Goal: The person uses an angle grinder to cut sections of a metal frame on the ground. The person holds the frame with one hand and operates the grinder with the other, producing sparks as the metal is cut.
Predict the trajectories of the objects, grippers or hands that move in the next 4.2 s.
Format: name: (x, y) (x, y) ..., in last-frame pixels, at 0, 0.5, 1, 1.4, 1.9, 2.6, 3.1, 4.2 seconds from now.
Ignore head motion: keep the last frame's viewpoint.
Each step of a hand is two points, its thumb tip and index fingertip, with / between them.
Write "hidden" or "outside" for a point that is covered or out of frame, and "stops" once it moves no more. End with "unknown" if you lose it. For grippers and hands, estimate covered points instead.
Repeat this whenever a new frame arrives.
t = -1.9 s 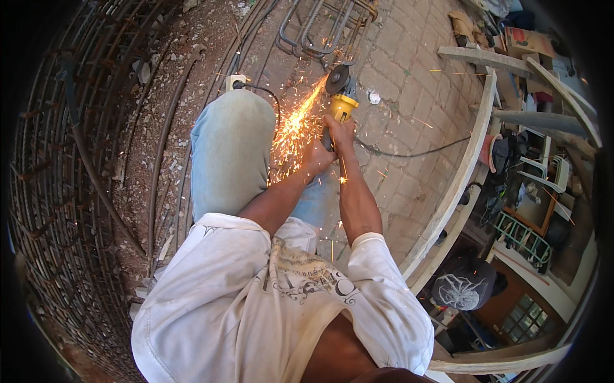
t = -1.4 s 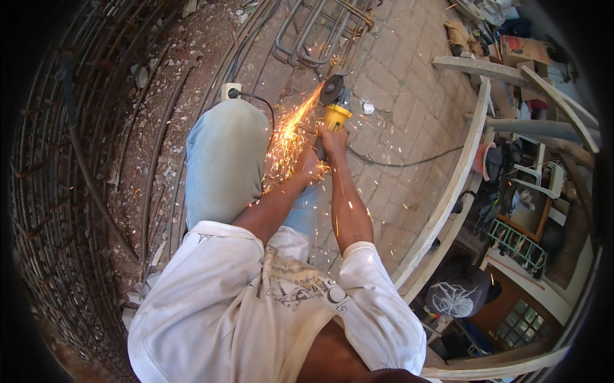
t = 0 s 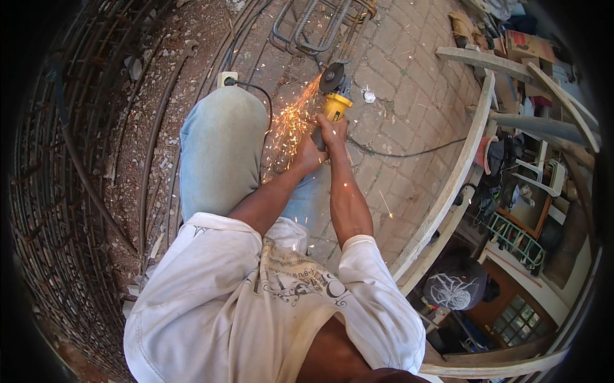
yellow angle grinder: (335, 107) (335, 108) (335, 106) (335, 106) (332, 106) (353, 123) (297, 80) (295, 76)
left hand: (332, 152)/(311, 136) (333, 153)/(308, 136) (335, 152)/(313, 137) (336, 151)/(313, 135) (335, 151)/(313, 134) (333, 167)/(316, 146) (293, 135)/(271, 113) (293, 128)/(272, 111)
right hand: (319, 117)/(327, 115) (319, 116)/(327, 113) (318, 115)/(327, 112) (319, 115)/(327, 112) (316, 117)/(324, 114) (331, 125)/(343, 127) (276, 89)/(292, 90) (275, 87)/(294, 88)

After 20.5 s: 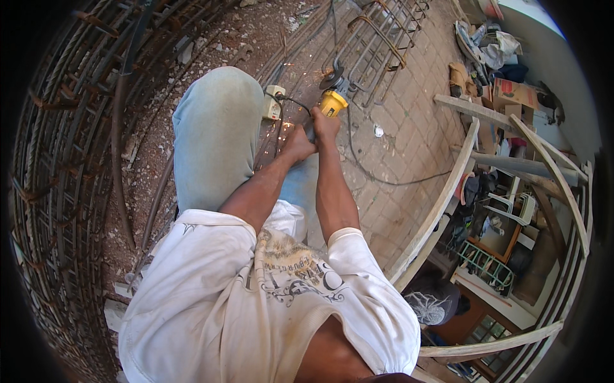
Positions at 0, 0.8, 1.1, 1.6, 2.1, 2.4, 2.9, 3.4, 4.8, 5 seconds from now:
yellow angle grinder: (331, 105) (352, 151) (365, 183) (352, 161) (319, 124) (312, 113) (316, 109) (321, 108) stops
cream power strip: (273, 102) (273, 102) (276, 97) (190, 47) (198, 65) stops
left hand: (319, 149)/(300, 130) (306, 168)/(301, 155) (314, 108)/(310, 99) (191, 71)/(196, 66) (291, 177)/(275, 148) (302, 155)/(286, 129) (304, 145)/(291, 125) (312, 145)/(298, 124) stops
right hand: (313, 111)/(321, 113) (344, 144)/(348, 147) (360, 173)/(361, 173) (346, 152)/(348, 152) (297, 125)/(307, 128) (295, 117)/(304, 122) (298, 113)/(306, 119) (304, 112)/(314, 119) stops

